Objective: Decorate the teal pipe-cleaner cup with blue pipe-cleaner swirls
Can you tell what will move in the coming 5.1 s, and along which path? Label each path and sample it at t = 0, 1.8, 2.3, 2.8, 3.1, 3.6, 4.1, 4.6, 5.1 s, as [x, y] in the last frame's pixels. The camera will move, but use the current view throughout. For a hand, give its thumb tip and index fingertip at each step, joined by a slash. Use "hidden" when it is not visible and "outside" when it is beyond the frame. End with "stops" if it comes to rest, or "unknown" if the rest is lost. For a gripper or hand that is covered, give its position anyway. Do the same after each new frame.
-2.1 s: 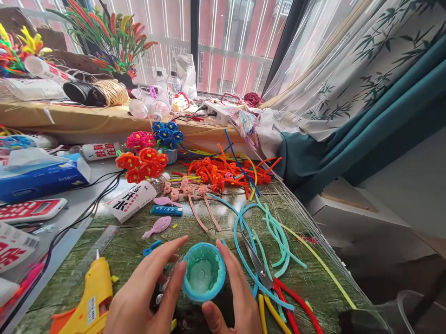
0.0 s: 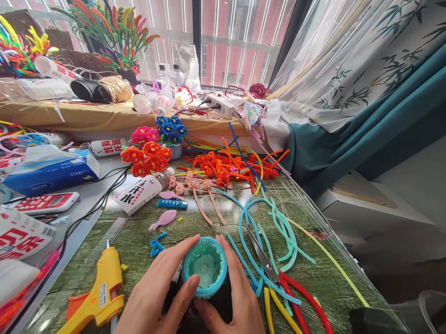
teal pipe-cleaner cup: [204, 269] [205, 270] [206, 274] [205, 282] [209, 294] stops
blue pipe-cleaner ring: [204, 267] [205, 267] [204, 266] [204, 273] [207, 283] [208, 283] [209, 298] [206, 333] [207, 332]
left hand: [195, 277]/[198, 243] [172, 292]/[172, 253] [171, 309]/[175, 263] [168, 310]/[175, 270] [195, 283]/[202, 249] [197, 273]/[201, 250] [204, 272]/[201, 267] [200, 295]/[204, 283] [198, 299]/[202, 289]
right hand: [203, 294]/[222, 243] [194, 303]/[223, 244] [199, 291]/[220, 257] [200, 306]/[228, 267] outside/[226, 255] [233, 326]/[234, 248] [222, 267]/[211, 265] [223, 289]/[214, 283] [225, 291]/[212, 287]

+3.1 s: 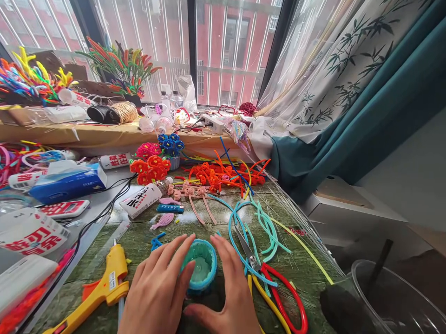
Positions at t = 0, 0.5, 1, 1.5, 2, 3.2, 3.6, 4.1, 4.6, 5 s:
blue pipe-cleaner ring: [198, 264] [199, 265] [198, 271] [193, 284] [194, 286] [194, 284] [194, 286] [190, 283] [196, 276] [200, 272]
left hand: [189, 266]/[194, 238] [190, 257]/[194, 241] [195, 253]/[193, 251] [190, 262]/[193, 255] [188, 265]/[192, 260] [192, 267]/[195, 254] [188, 268]/[190, 261] [182, 262]/[181, 257] [189, 255]/[188, 253] [186, 251]/[183, 244]
right hand: [179, 310]/[213, 243] [214, 286]/[219, 236] [207, 246]/[201, 250] [205, 255]/[201, 257] [207, 257]/[200, 261] [202, 255]/[197, 254] [206, 255]/[196, 259] [215, 250]/[206, 249] [211, 263]/[209, 281] [214, 257]/[214, 282]

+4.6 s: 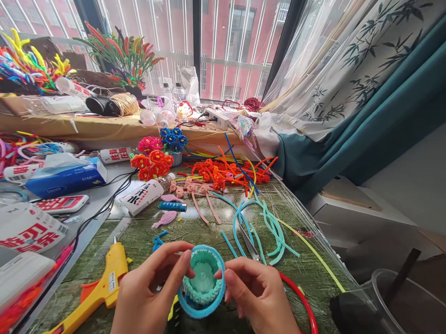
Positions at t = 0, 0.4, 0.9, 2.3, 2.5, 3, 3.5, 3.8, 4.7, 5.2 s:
teal pipe-cleaner cup: [203, 275] [203, 275] [203, 275] [201, 278] [200, 277] [198, 284] [197, 284] [197, 284] [205, 284] [205, 288]
blue pipe-cleaner ring: [201, 282] [205, 277] [203, 274] [200, 275] [199, 276] [196, 283] [195, 283] [195, 283] [205, 260] [206, 257]
left hand: [193, 259]/[192, 255] [191, 254]/[186, 246] [192, 252]/[191, 247] [201, 294]/[206, 250] [197, 289]/[198, 245] [189, 257]/[184, 266] [189, 255]/[189, 265] [190, 253]/[191, 261] [191, 276]/[207, 248] [190, 282]/[202, 257]
right hand: [220, 269]/[215, 287] [221, 261]/[220, 287] [220, 268]/[228, 302] [199, 301]/[210, 250] [195, 303]/[212, 249] [204, 313]/[209, 253] [204, 313]/[210, 253] [202, 310]/[210, 253] [196, 304]/[218, 254] [196, 307]/[222, 244]

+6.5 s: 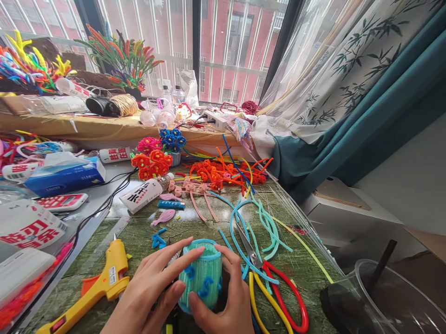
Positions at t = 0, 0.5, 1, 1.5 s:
teal pipe-cleaner cup: [201, 277] [197, 288] [197, 281] [200, 272]
left hand: [184, 285]/[199, 253] [172, 292]/[187, 259] [169, 288]/[179, 259] [170, 294]/[183, 262]
right hand: [194, 293]/[215, 250] [194, 309]/[212, 249] [190, 302]/[211, 249] [195, 298]/[215, 252]

